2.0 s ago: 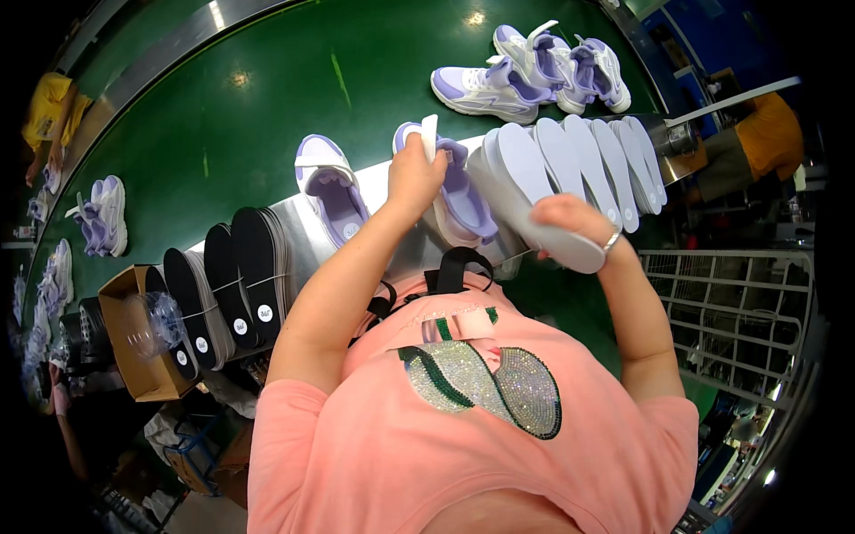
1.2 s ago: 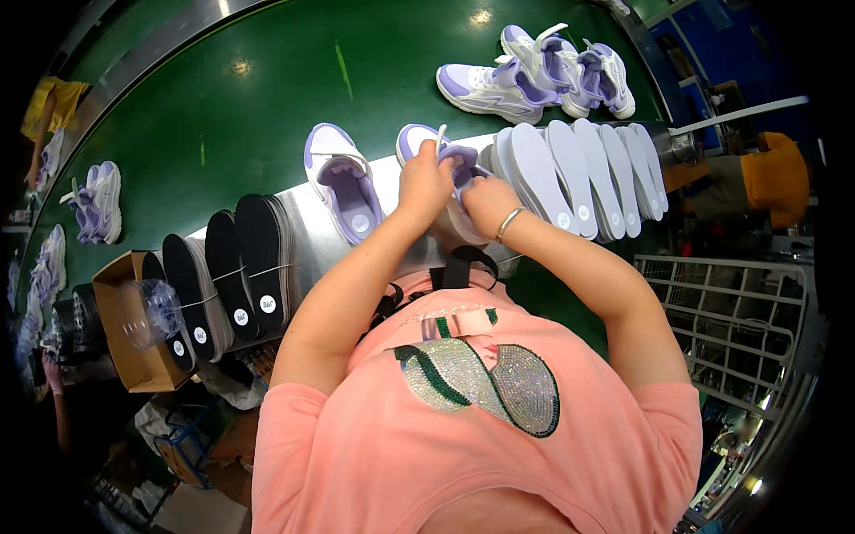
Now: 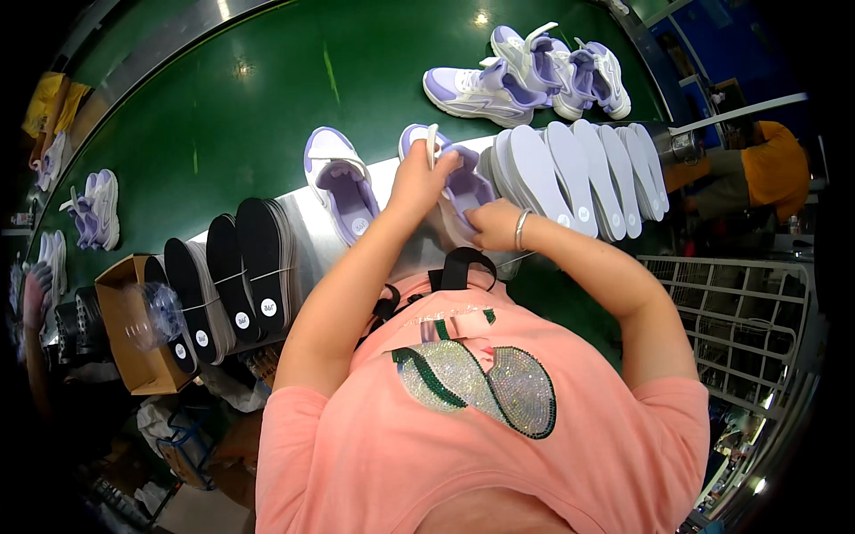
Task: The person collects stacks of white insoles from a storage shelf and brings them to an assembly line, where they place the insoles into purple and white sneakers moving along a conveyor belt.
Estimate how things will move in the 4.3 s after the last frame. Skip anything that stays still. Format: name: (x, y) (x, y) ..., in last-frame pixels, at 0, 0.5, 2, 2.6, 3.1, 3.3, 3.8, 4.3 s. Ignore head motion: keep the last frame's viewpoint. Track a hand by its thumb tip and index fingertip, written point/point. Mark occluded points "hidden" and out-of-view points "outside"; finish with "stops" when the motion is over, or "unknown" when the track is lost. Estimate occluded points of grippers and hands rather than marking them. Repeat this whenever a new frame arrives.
purple and white sneaker: (341, 184) (331, 151) (223, 116) stops
purple and white sneaker: (449, 184) (399, 160) (275, 100) stops
purple and white sneaker: (480, 95) (480, 95) (480, 95) (399, 187) (404, 197) (400, 196) (380, 189) (384, 193)
purple and white sneaker: (526, 57) (526, 57) (460, 82) (444, 151) (457, 168) stops
white insole: (465, 195) (394, 192) (278, 95) stops
white insole: (538, 174) (538, 174) (538, 174) (538, 174) (543, 170) (543, 152) (400, 186) (400, 183)
left hand: (449, 156)/(430, 145) (366, 178)/(346, 137) (391, 160)/(385, 152) (392, 167)/(361, 136) (386, 157)/(384, 155) (385, 157)/(379, 156) (380, 168)/(366, 157) (380, 184)/(370, 159)
right hand: (480, 236)/(479, 228) (418, 205)/(413, 192) (448, 131)/(448, 105) (452, 219)/(439, 209) (536, 194)/(550, 181) (542, 184)/(552, 175) (410, 213)/(410, 202) (413, 218)/(415, 216)

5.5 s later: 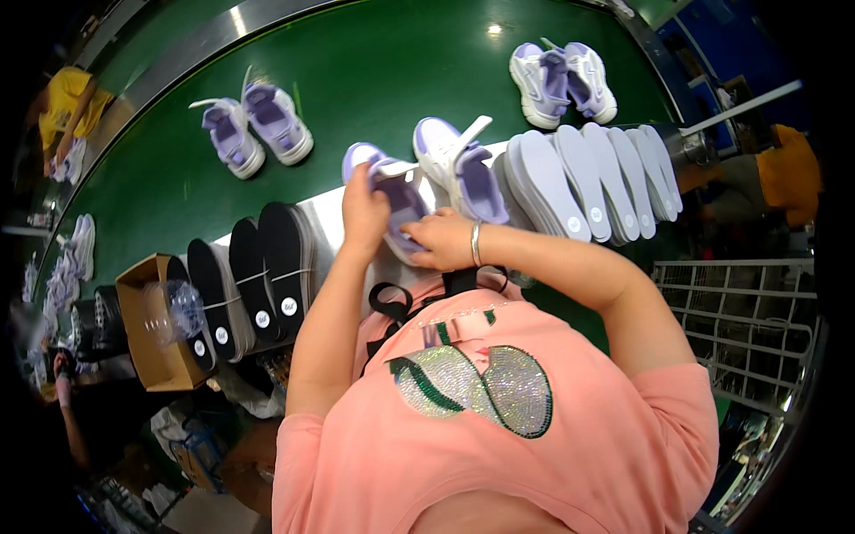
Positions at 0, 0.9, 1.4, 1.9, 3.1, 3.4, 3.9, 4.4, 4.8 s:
purple and white sneaker: (390, 203) (371, 189) (371, 189) (371, 189) (371, 178) (355, 171) (273, 160) (199, 154) (199, 154)
purple and white sneaker: (461, 174) (469, 190) (470, 190) (469, 189) (464, 187) (417, 186) (327, 159) (241, 139) (241, 139)
purple and white sneaker: (589, 81) (589, 81) (589, 81) (589, 81) (589, 81) (589, 81) (578, 76) (553, 81) (554, 78)
white insole: (403, 214) (381, 206) (381, 206) (381, 206) hidden hidden hidden hidden hidden
white insole: (581, 180) (545, 218) (496, 202) (482, 182) (482, 192) (429, 192) hidden hidden hidden
left hand: (374, 190)/(364, 160) (461, 152)/(443, 150) (465, 160)/(448, 154) (472, 160)/(453, 155) (455, 185)/(424, 152) (405, 192)/(384, 148) (396, 147)/(381, 124) (405, 204)/(396, 186) (404, 199)/(394, 183)
right hand: (417, 255)/(413, 238) (552, 213)/(549, 227) (520, 232)/(528, 221) (492, 215)/(492, 211) (496, 245)/(491, 235) (440, 223)/(439, 213) (579, 119)/(571, 111) (550, 123)/(549, 102) (515, 113)/(519, 101)

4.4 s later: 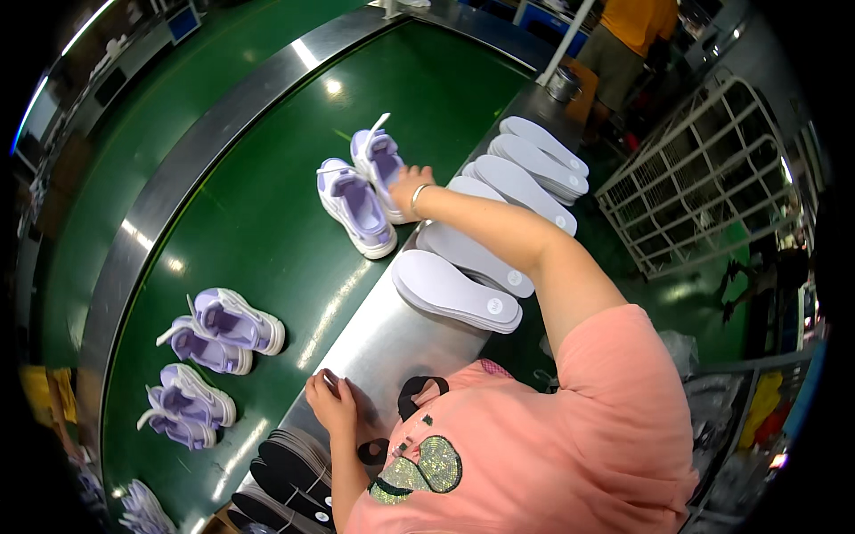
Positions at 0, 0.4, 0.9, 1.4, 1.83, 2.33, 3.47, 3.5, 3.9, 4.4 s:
purple and white sneaker: (355, 208) (354, 207) (345, 377) (349, 400) (349, 398) (351, 389) (356, 383) (356, 384) (352, 379) (355, 369)
purple and white sneaker: (383, 171) (381, 171) (359, 321) (376, 332) stops
left hand: (341, 383)/(324, 373) (337, 378)/(321, 370) (326, 379)/(307, 366) (313, 356)/(316, 354) (307, 378)/(310, 372) (303, 382)/(306, 376) (310, 373)/(308, 367) (311, 373)/(308, 366) (309, 374)/(307, 369) (313, 433)/(284, 437)
right hand: (408, 213)/(395, 189) (370, 239)/(367, 218) (398, 395)/(387, 384) (416, 387)/(386, 388) (445, 259)/(438, 248) (537, 185)/(540, 166) (523, 194)/(522, 179) (523, 195)/(521, 181) (496, 149)/(498, 138) (469, 129)/(478, 102)

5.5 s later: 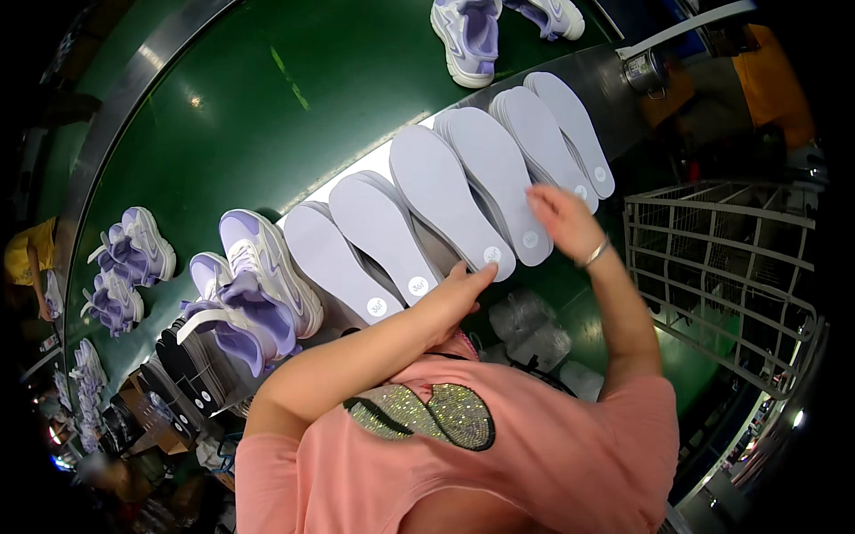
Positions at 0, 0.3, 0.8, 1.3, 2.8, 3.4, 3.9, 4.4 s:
stack of white insoles: (448, 200) (448, 200) (463, 200) (356, 205) (408, 380) (476, 388) hidden hidden
stack of white insoles: (496, 180) (496, 181) (514, 178) (452, 182) (380, 338) (549, 378) hidden hidden
left hand: (492, 265)/(475, 266) (473, 219)/(447, 232) (490, 228)/(473, 216) (390, 259)/(355, 225) (366, 465)/(334, 336) (417, 453)/(476, 362) unknown
right hand: (532, 205)/(531, 194) (524, 232)/(541, 209) (541, 220)/(525, 204) (482, 241)/(508, 196) (396, 458)/(404, 389) (482, 455)/(523, 405) (498, 392)/(491, 382) (471, 379)/(467, 372)

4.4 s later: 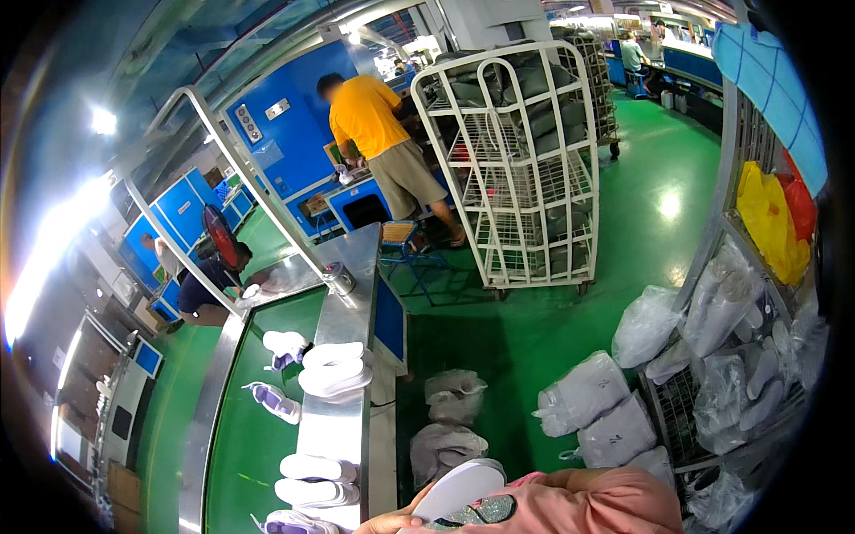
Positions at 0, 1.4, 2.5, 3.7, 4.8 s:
stack of white insoles: hidden hidden (462, 502) (425, 493) (588, 461)
right hand: (522, 482)/(521, 483) (531, 512)/(532, 508) (524, 446)/(516, 448) (538, 449)/(527, 439) (584, 480)/(589, 473)

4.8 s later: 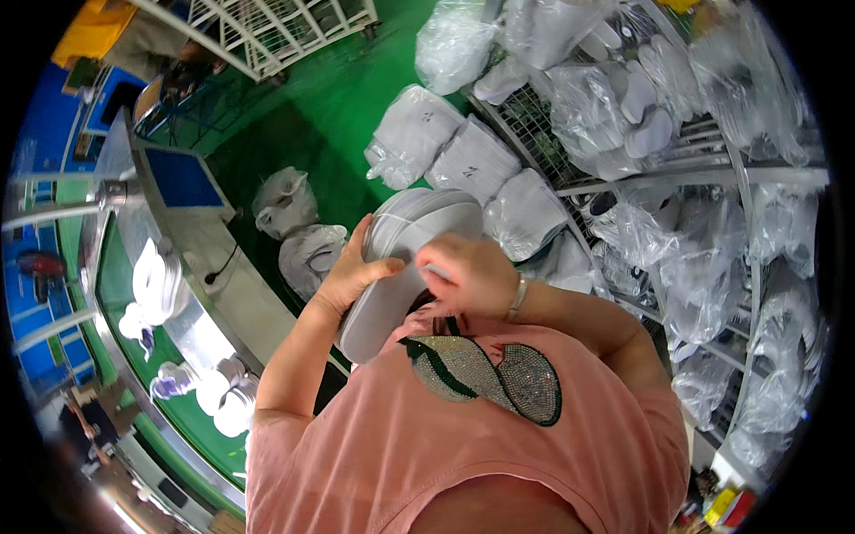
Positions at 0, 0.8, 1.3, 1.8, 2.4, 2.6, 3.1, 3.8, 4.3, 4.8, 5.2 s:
stack of white insoles: (405, 264) (407, 116) (443, 187) (498, 160) (527, 110) (522, 113) (520, 117) (520, 117) (520, 117) hidden hidden
left hand: (399, 269)/(371, 217) (396, 138)/(398, 132) (422, 183)/(414, 173) (483, 158)/(477, 132) (531, 116)/(535, 82) (513, 120)/(513, 92) (418, 162)/(428, 138) (440, 265)/(436, 256) (469, 318)/(470, 318) (656, 351)/(653, 350) (744, 401)/(742, 396)
right hand: (428, 274)/(429, 263) (399, 171)/(406, 160) (430, 202)/(453, 213) (449, 214)/(465, 218) (364, 192)/(367, 191) (367, 193)/(369, 191) (375, 220)/(373, 220) (394, 353)/(396, 350) (430, 407)/(427, 400) (596, 409)/(595, 404) (705, 445)/(704, 432)

